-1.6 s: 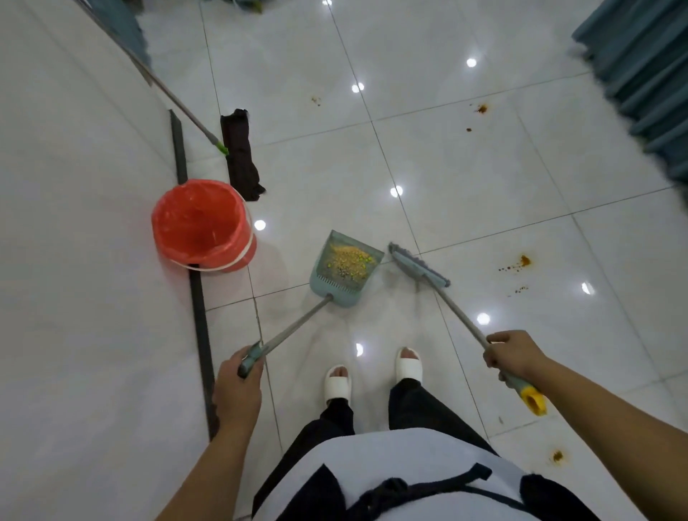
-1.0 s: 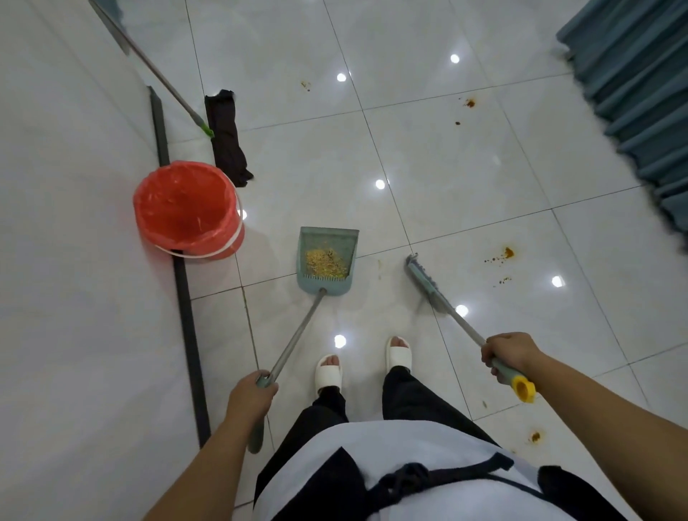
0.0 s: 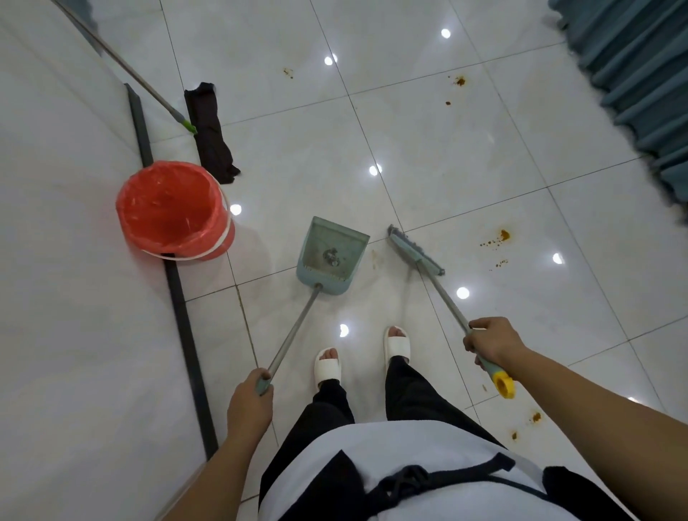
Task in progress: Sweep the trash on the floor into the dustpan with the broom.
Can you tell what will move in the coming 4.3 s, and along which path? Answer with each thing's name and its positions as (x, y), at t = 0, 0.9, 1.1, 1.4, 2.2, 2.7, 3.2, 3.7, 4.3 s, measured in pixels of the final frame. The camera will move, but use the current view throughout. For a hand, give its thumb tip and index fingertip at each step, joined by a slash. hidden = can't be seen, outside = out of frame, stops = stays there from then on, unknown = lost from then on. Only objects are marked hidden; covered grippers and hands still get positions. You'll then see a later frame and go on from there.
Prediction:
green long-handled dustpan: (329, 265) (335, 298) (343, 304) (348, 302) (341, 306) (324, 319) (309, 319) (300, 322) (270, 331)
green broom with yellow handle tip: (447, 300) (457, 310) (477, 308) (484, 285) (451, 324) (470, 278) (394, 331) (429, 287) (362, 323)
left hand: (268, 386)/(272, 381) (271, 310)/(272, 302) (291, 298)/(289, 300) (309, 295)/(301, 295) (306, 311)/(306, 313) (274, 321)/(276, 315) (250, 320)/(255, 311) (231, 326)/(232, 318) (186, 342)/(190, 328)
right hand: (469, 347)/(471, 329) (509, 350)/(501, 347) (535, 349)/(522, 331) (520, 329)/(511, 322) (523, 368)/(500, 345) (507, 313)/(499, 306) (442, 362)/(428, 349) (481, 316)/(467, 302) (406, 349)/(396, 342)

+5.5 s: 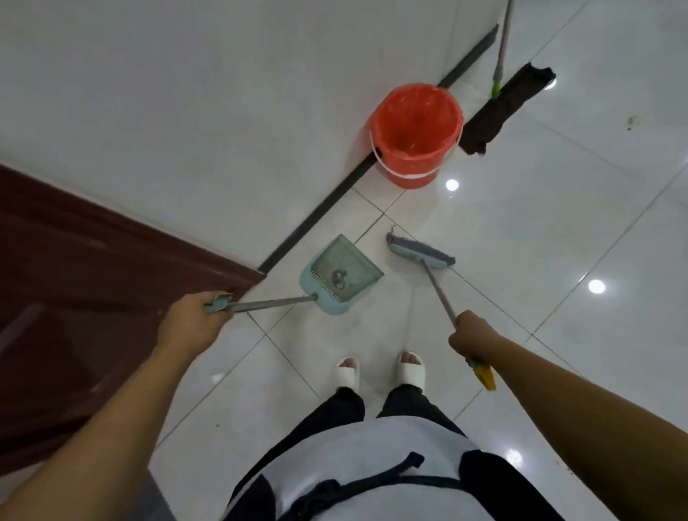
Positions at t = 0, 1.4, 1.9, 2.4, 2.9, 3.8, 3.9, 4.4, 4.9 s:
green long-handled dustpan: (333, 280) (227, 422) (217, 427) (200, 443) (193, 451) (178, 478) (178, 478) (182, 459) (260, 354)
green broom with yellow handle tip: (443, 299) (328, 400) (290, 428) (303, 404) (247, 455) (252, 429) (259, 440) (297, 427) (413, 399)
left hand: (231, 313)/(229, 300) (165, 426)/(171, 419) (152, 431)/(159, 425) (128, 465)/(136, 454) (125, 481)/(128, 468) (111, 517)/(116, 512) (109, 517)/(113, 512) (119, 501)/(129, 502) (171, 384)/(172, 373)
right hand: (456, 337)/(459, 329) (348, 443)/(349, 437) (332, 461)/(325, 446) (329, 437)/(334, 432) (286, 480)/(291, 472) (285, 458)/(288, 446) (299, 456)/(299, 445) (353, 478)/(341, 443) (446, 455)/(442, 449)

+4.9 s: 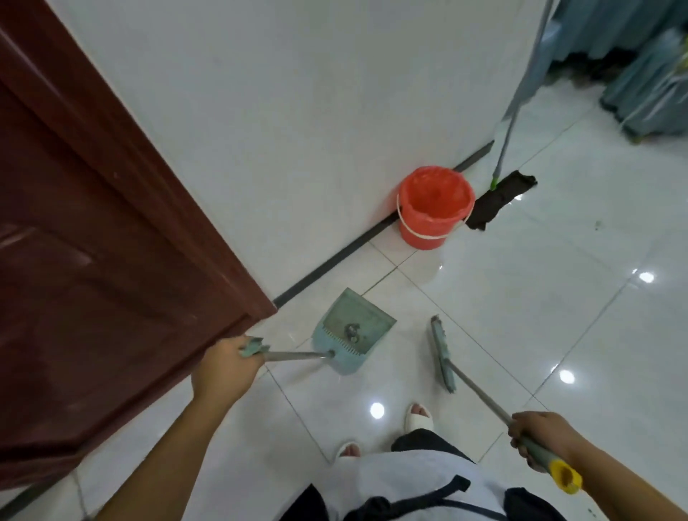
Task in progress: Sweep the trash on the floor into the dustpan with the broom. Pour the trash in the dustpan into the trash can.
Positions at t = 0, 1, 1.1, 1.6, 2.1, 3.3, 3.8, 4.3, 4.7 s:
green long-handled dustpan: (348, 335) (479, 153) (479, 141) (488, 124) (460, 131) (453, 142) (518, 89) (586, 133) (514, 229)
green broom with yellow handle tip: (480, 394) (531, 262) (521, 251) (500, 234) (499, 235) (504, 257) (517, 255) (552, 266) (581, 278)
left hand: (264, 353)/(262, 344) (375, 163)/(373, 158) (370, 154)/(366, 154) (367, 164)/(368, 161) (378, 197)/(386, 198) (393, 206)/(396, 213) (404, 153)/(408, 158) (488, 114)/(489, 122) (489, 188)/(488, 194)
right hand: (518, 445)/(513, 440) (550, 289)/(548, 291) (536, 275)/(536, 281) (516, 250)/(517, 255) (517, 254)/(518, 256) (524, 277)/(523, 283) (540, 273)/(539, 276) (577, 281)/(572, 285) (608, 291)/(603, 295)

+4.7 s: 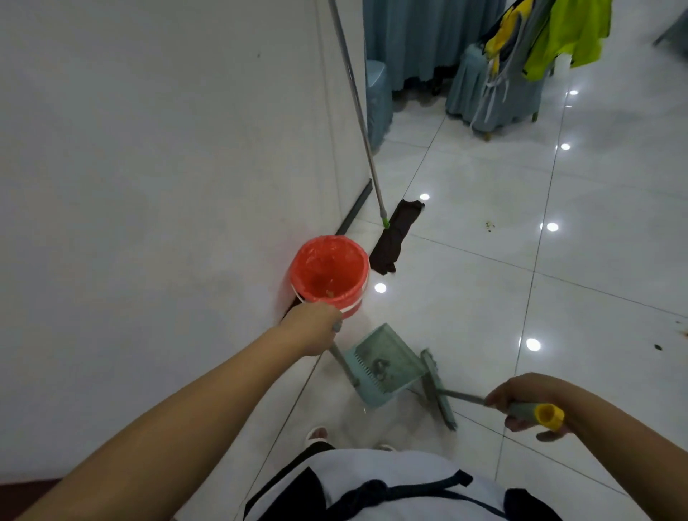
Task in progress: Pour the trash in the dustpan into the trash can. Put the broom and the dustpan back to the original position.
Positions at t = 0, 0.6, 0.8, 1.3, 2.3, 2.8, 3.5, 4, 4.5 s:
green long-handled dustpan: (377, 368) (302, 348) (278, 338) (262, 330) (260, 326) (243, 311) (236, 314) (287, 297) (338, 238)
green broom with yellow handle tip: (469, 397) (351, 323) (300, 306) (232, 293) (240, 280) (240, 268) (206, 286) (219, 273) (319, 232)
left hand: (333, 329)/(336, 332) (289, 312)/(300, 302) (276, 305)/(278, 297) (254, 315)/(255, 294) (273, 295)/(265, 301) (257, 280)/(253, 275) (227, 292)/(213, 289) (287, 278)/(285, 283) (359, 135)/(354, 135)
right hand: (499, 413)/(498, 413) (382, 327)/(385, 337) (322, 306)/(324, 314) (253, 282)/(256, 289) (238, 276)/(240, 280) (225, 240)/(229, 256) (316, 283)/(321, 297) (369, 228)/(368, 237) (448, 151)/(446, 158)

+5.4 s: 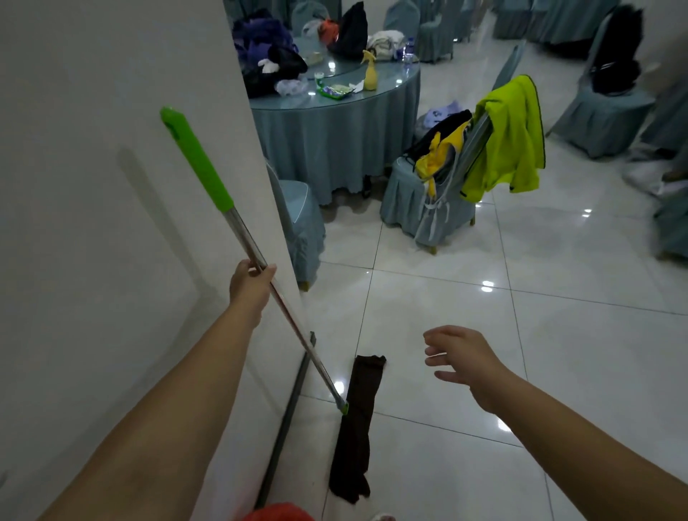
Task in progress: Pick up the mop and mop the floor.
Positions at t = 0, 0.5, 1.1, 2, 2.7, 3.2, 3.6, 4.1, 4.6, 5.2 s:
flat mop with green grip and brown cloth: (274, 292) (456, 334) outside outside (678, 391) (600, 425) (607, 453) outside outside outside
left hand: (274, 263)/(266, 265) (424, 333)/(430, 330) (584, 494)/(579, 477) (543, 449)/(521, 460) (623, 396)/(611, 377) (625, 479)/(609, 459) (627, 495)/(598, 464) outside outside outside
right hand: (428, 340)/(421, 340) (462, 377)/(442, 350) outside/(669, 492) outside outside outside/(670, 516) outside outside outside outside

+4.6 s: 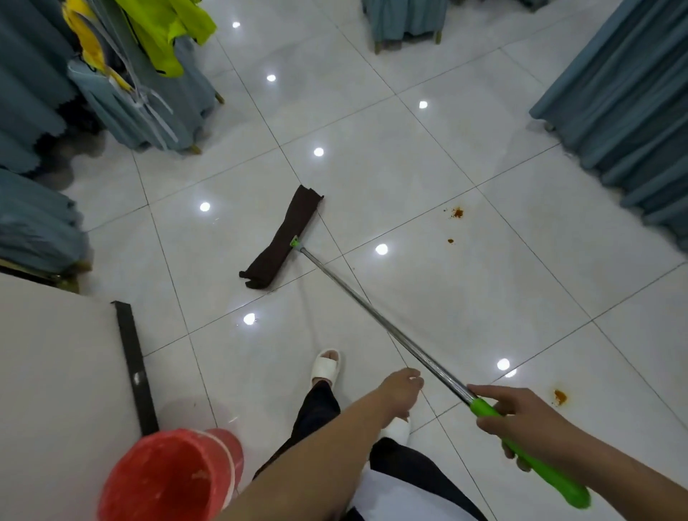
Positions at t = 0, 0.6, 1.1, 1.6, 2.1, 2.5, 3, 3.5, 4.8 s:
flat mop with green grip and brown cloth: (392, 330) (328, 295) (294, 242) (414, 289) (546, 329) (481, 284) (462, 227) (502, 188) outside
left hand: (421, 383)/(422, 379) (351, 316)/(343, 303) (312, 259)/(316, 253) (438, 302)/(418, 293) (599, 353)/(556, 341) (495, 300)/(468, 293) (467, 242)/(448, 245) (491, 208)/(472, 221) outside
right hand: (482, 423)/(465, 387) (389, 367)/(382, 345) (340, 288)/(341, 274) (508, 354)/(489, 330) outside (589, 341)/(565, 322) (555, 238)/(540, 242) (546, 209)/(543, 220) outside

